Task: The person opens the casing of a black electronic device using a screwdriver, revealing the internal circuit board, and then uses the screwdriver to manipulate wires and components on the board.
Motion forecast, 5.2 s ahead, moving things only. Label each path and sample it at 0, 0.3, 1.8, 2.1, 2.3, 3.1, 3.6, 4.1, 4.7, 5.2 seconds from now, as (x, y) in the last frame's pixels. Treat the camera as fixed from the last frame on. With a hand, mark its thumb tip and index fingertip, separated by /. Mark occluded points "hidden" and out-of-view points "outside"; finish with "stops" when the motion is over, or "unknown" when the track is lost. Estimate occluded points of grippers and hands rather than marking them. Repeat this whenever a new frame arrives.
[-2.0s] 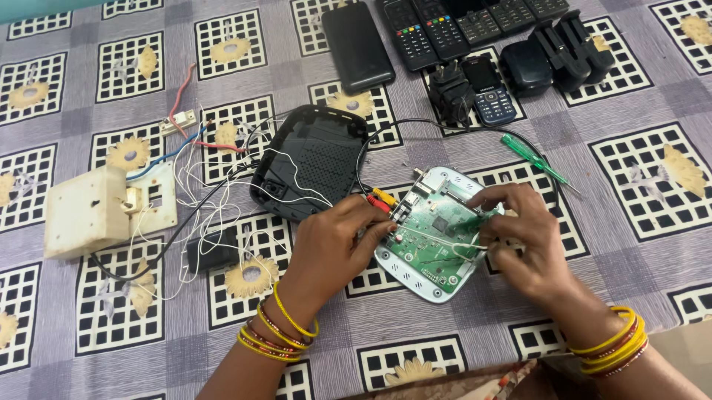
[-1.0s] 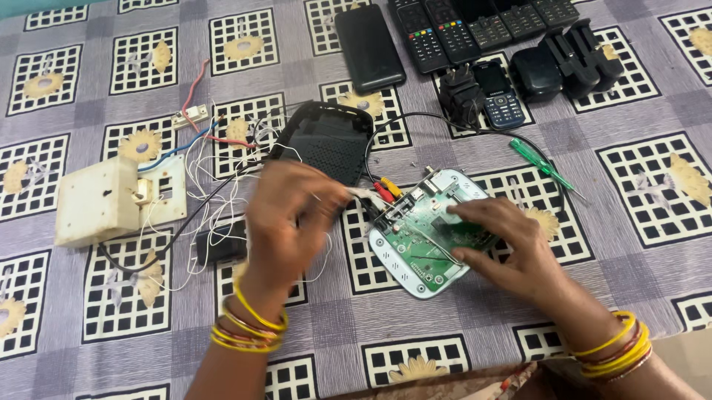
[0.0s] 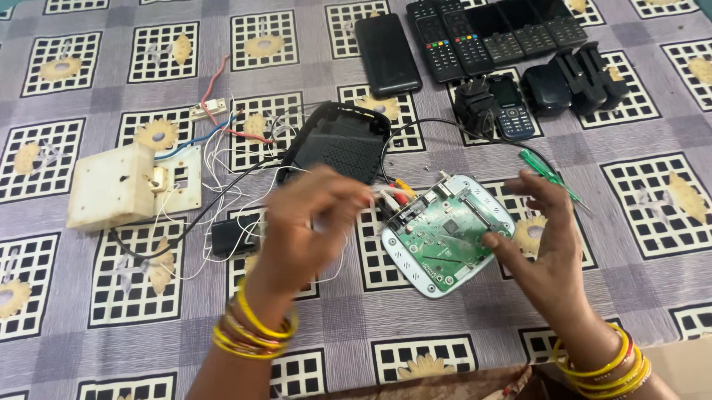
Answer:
thin white wire: (384, 191) (281, 226) (301, 191) (314, 190) (354, 158) (373, 172) (376, 191) (408, 127) (433, 144) (453, 126)
left hand: (359, 198)/(361, 197) (137, 132)/(126, 129) (222, 169)/(243, 195) (280, 186)/(292, 206) (278, 194)/(286, 223) (335, 185)/(336, 217) (346, 189)/(342, 222) (315, 176)/(319, 206) (355, 187)/(358, 209) (316, 166)/(323, 194)
right hand: (483, 238)/(520, 178) (452, 268)/(460, 232) (439, 224)/(427, 192) (339, 211)/(327, 221) (456, 104)/(450, 143) (418, 147)/(413, 155) (438, 126)/(433, 110) (510, 81)/(502, 97) (363, 192)/(353, 164) (458, 99)/(453, 96)

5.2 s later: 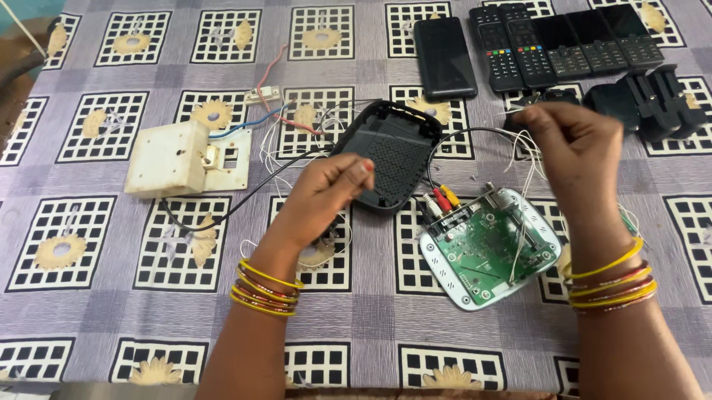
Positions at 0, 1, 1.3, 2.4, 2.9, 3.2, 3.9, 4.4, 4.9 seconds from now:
thin white wire: (517, 139) (451, 179) (448, 175) (394, 146) (368, 174) (326, 145) (391, 155) (417, 148) (417, 149)
left hand: (367, 166)/(370, 194) (431, 200)/(450, 202) (423, 193)/(444, 202) (56, 177)/(51, 186) (365, 196)/(393, 180) (284, 140)/(308, 139) (490, 276)/(503, 270) (498, 276)/(514, 279) (502, 279)/(509, 273)
right hand: (524, 111)/(519, 107) (473, 160)/(470, 157) (474, 159)/(470, 149) (552, 110)/(543, 105) (382, 110)/(371, 101) (370, 112)/(373, 49) (521, 209)/(515, 199) (518, 196)/(519, 186) (516, 198)/(518, 189)

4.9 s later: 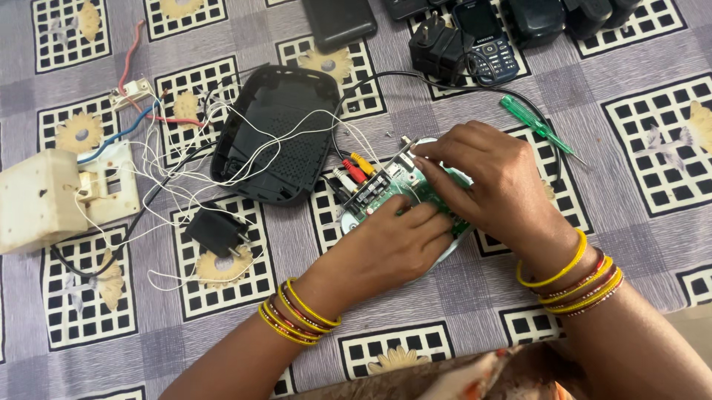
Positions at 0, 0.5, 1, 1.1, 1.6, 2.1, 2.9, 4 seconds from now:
thin white wire: (306, 131) (304, 133) (304, 133) (305, 133) (303, 137) (303, 138) (305, 138) (291, 149)
left hand: (430, 248)/(438, 239) (425, 245)/(432, 239) (441, 251)/(436, 244) (441, 253)/(437, 245) (432, 251)/(437, 242) (426, 245)/(435, 239) (426, 245)/(427, 241) (399, 219)/(393, 204)
right hand: (422, 163)/(421, 153) (418, 163)/(420, 152) (418, 164)/(422, 153) (418, 164)/(422, 154) (420, 164)/(425, 155) (419, 166)/(424, 158) (422, 165)/(425, 157) (412, 232)/(406, 223)

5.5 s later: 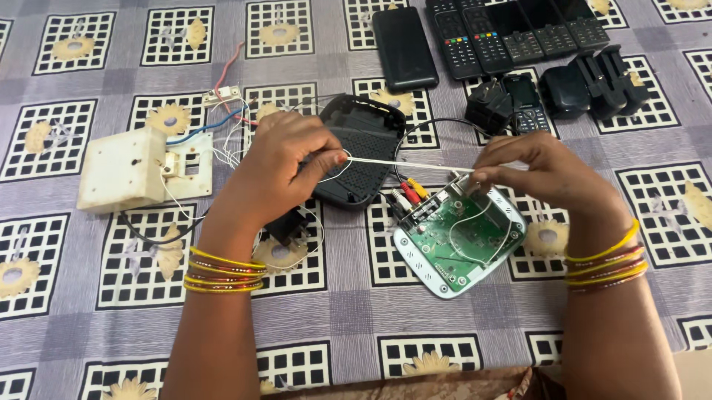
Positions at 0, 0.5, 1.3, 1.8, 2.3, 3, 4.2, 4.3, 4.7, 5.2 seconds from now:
thin white wire: (400, 164) (408, 187) (414, 165) (420, 180) (436, 141) (422, 180) (451, 138) (457, 133) (425, 168) (451, 149)
left hand: (350, 162)/(338, 160) (404, 184)/(396, 177) (405, 180)/(397, 175) (416, 191)/(408, 184) (374, 165)/(369, 163) (415, 191)/(410, 182) (393, 167)/(391, 163) (392, 164)/(389, 162) (414, 179)/(410, 173) (414, 176)/(413, 174)
right hand: (476, 182)/(468, 183) (409, 200)/(406, 176) (423, 190)/(426, 142) (426, 189)/(425, 178) (507, 123)/(513, 127) (425, 188)/(420, 169) (503, 123)/(511, 127) (516, 115)/(521, 116) (436, 173)/(437, 141) (478, 141)/(482, 141)

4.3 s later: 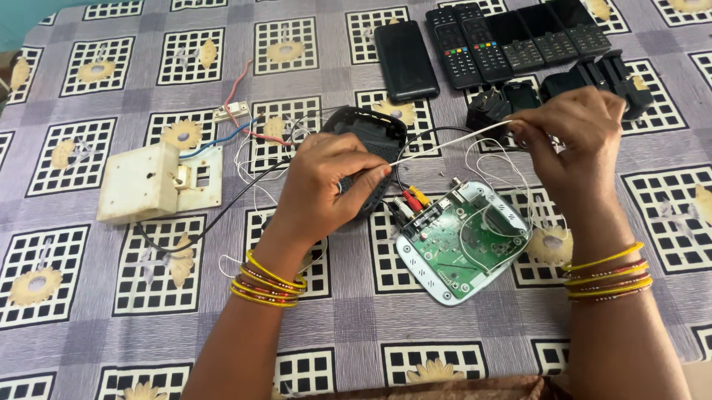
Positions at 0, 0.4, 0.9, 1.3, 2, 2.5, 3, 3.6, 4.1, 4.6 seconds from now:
thin white wire: (451, 143) (420, 177) (445, 158) (468, 135) (497, 119) (491, 119) (429, 172) (412, 174) (410, 176) (408, 179)
left hand: (387, 173)/(384, 171) (409, 187)/(405, 182) (408, 185)/(408, 183) (397, 173)/(397, 169) (377, 162)/(386, 167) (376, 155)/(394, 166) (400, 173)/(417, 179) (385, 167)/(398, 166) (387, 177)/(396, 178) (385, 173)/(395, 180)
right hand: (508, 125)/(513, 126) (430, 181)/(430, 151) (472, 150)/(476, 150) (542, 112)/(539, 112) (614, 80)/(610, 81) (578, 101)/(583, 88) (418, 190)/(411, 172) (423, 180)/(424, 175) (423, 182)/(420, 174) (423, 187)/(423, 175)

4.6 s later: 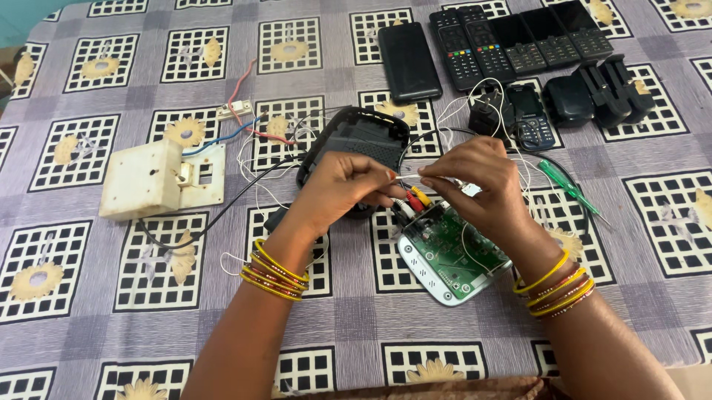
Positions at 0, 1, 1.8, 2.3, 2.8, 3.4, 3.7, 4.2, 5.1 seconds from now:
thin white wire: (409, 177) (416, 178) (370, 162) (384, 157) (433, 177) (352, 150) (372, 145) (412, 185) (429, 180)
left hand: (386, 171)/(396, 178) (405, 183)/(416, 194) (336, 131)/(340, 138) (388, 166)/(393, 164) (416, 191)/(426, 201) (332, 138)/(340, 138) (377, 154)/(379, 156) (408, 195)/(413, 190) (422, 181)/(431, 178)
right hand: (424, 184)/(424, 173) (429, 179)/(425, 168) (404, 208)/(397, 195) (437, 177)/(436, 172) (462, 153)/(454, 146) (407, 208)/(395, 195) (421, 194)/(413, 184) (442, 177)/(438, 170) (447, 185)/(441, 181)

